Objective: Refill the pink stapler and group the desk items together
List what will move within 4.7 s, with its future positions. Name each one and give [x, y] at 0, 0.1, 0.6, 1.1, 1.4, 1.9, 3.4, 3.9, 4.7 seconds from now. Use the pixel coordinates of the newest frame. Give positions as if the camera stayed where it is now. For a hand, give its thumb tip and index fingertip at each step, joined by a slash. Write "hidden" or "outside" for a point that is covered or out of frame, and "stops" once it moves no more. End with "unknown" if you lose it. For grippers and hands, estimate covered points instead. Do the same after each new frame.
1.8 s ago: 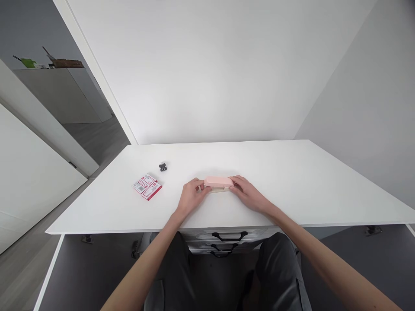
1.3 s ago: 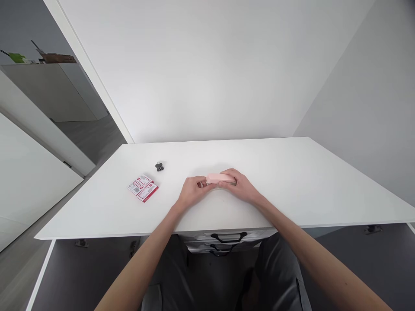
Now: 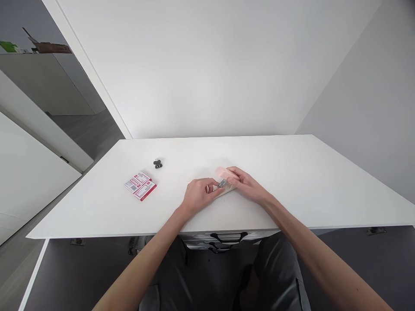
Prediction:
red and white staple box: [145, 189] [145, 189] [145, 189] [145, 189] [145, 189] [145, 189] [158, 202] [195, 205] [194, 207]
left hand: [223, 189]/[218, 189] [224, 189]/[218, 190] [224, 191]/[218, 191] [226, 192]/[220, 190] [226, 193]/[221, 190] [225, 192]/[221, 191] [167, 206]/[166, 192] [205, 211]/[199, 189] [205, 213]/[198, 193]
right hand: [228, 178]/[223, 175] [229, 177]/[222, 175] [229, 178]/[222, 178] [229, 179]/[223, 178] [229, 180]/[223, 179] [228, 184]/[224, 180] [255, 167]/[252, 170] [223, 215]/[213, 208] [214, 218]/[202, 206]

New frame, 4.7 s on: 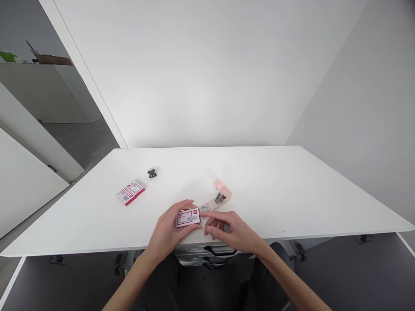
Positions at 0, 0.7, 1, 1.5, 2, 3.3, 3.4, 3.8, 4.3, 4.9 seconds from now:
red and white staple box: [188, 218] [197, 210] [200, 206] [199, 210] [203, 214] [200, 223] [199, 223] [163, 204] [139, 201] [139, 201]
strip of staples: hidden hidden hidden [188, 220] [188, 220] [188, 220] [188, 220] [188, 220] [188, 220] [183, 211]
left hand: [199, 224]/[192, 203] [191, 212]/[189, 201] [185, 209]/[190, 200] [184, 210]/[192, 200] [191, 218]/[192, 210] [195, 233]/[196, 221] [195, 231]/[196, 222] [160, 206]/[158, 204] [178, 223]/[176, 213] [183, 211]/[182, 213]
right hand: [208, 229]/[196, 217] [207, 212]/[205, 213] [212, 211]/[208, 214] [213, 215]/[206, 219] [214, 210]/[213, 211] [210, 218]/[205, 209] [210, 218]/[205, 210] [212, 216]/[208, 203] [227, 211]/[221, 210] [239, 178]/[238, 177]

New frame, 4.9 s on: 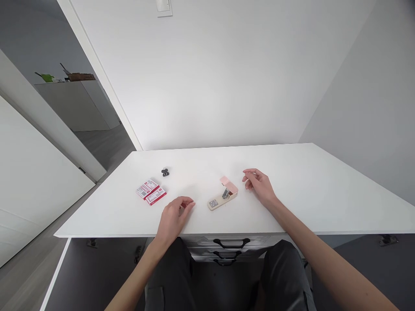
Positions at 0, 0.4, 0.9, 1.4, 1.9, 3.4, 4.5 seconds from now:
pink stapler: [225, 194] [225, 194] [225, 194] [229, 188] [229, 189] [227, 190] [241, 175]
strip of staples: [193, 204] [202, 192] [222, 191] [225, 193] hidden hidden hidden
left hand: [193, 203]/[193, 205] [205, 193]/[204, 190] [224, 191]/[224, 190] [225, 193]/[225, 193] [226, 194]/[225, 193] [218, 200]/[222, 180] [183, 197]/[184, 187]
right hand: [245, 174]/[244, 174] [241, 178]/[239, 179] [241, 180]/[234, 177] [234, 190]/[229, 185] [234, 191]/[229, 184] [233, 194]/[229, 187] [242, 183]/[247, 178]

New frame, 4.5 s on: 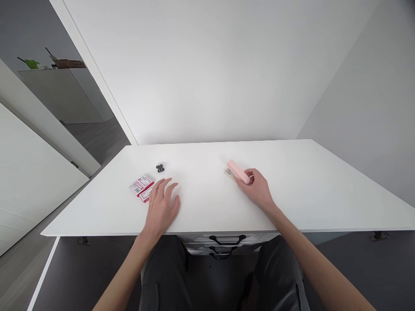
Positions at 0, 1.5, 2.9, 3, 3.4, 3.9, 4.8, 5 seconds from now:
red and white staple box: [146, 194] [193, 188] [226, 181] [226, 182] [231, 184] stops
red and white staple box: [141, 185] [141, 185] [141, 185] [141, 185] [142, 184] [143, 183] [216, 180] [222, 180]
left hand: [177, 196]/[179, 185] [193, 197]/[194, 178] [230, 195]/[226, 171] [230, 196]/[225, 172] [167, 179]/[159, 167] [153, 183]/[139, 175] [222, 190]/[218, 169] [228, 190]/[225, 168]
right hand: [238, 180]/[244, 175] [238, 178]/[242, 172] [241, 175]/[238, 179] [241, 176]/[238, 179] [241, 176]/[239, 179] [243, 174]/[240, 179] stops

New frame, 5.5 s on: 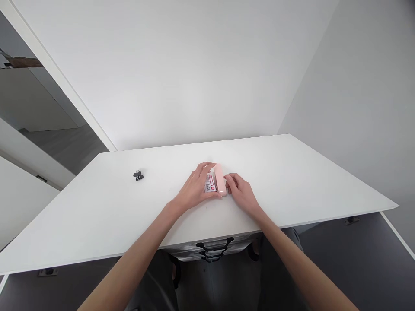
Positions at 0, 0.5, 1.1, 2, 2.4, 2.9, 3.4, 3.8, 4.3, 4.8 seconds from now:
black binder clips: [138, 175] [138, 175] [138, 175] [141, 178] [158, 176] [203, 173] [209, 172] stops
left hand: [222, 198]/[218, 166] [206, 180]/[201, 173] [208, 179]/[206, 173] [148, 182]/[145, 172] [158, 185]/[160, 170] [199, 181]/[204, 166] [198, 181]/[203, 163] [198, 182]/[203, 165] [190, 178]/[194, 165] [156, 175]/[156, 168]
right hand: [228, 175]/[224, 181] [224, 178]/[223, 180] [224, 178]/[224, 182] [224, 179]/[223, 183] [224, 179]/[223, 183] [224, 178]/[223, 182] [224, 177]/[223, 181] [224, 178]/[224, 181] [229, 175]/[228, 177] [170, 203]/[170, 184]

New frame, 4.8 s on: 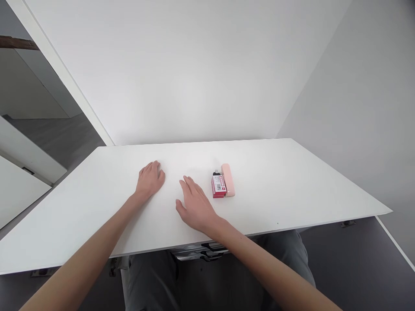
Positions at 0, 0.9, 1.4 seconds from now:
pink stapler: [228, 180] [234, 178] [258, 172]
red and white staple box: [219, 195] [227, 193] [252, 185]
red and white staple box: [219, 184] [225, 183] [251, 176]
black binder clips: [217, 174] [219, 173] [242, 167]
right hand: [179, 200]/[179, 182] [194, 180]/[203, 168] [220, 173]/[226, 162]

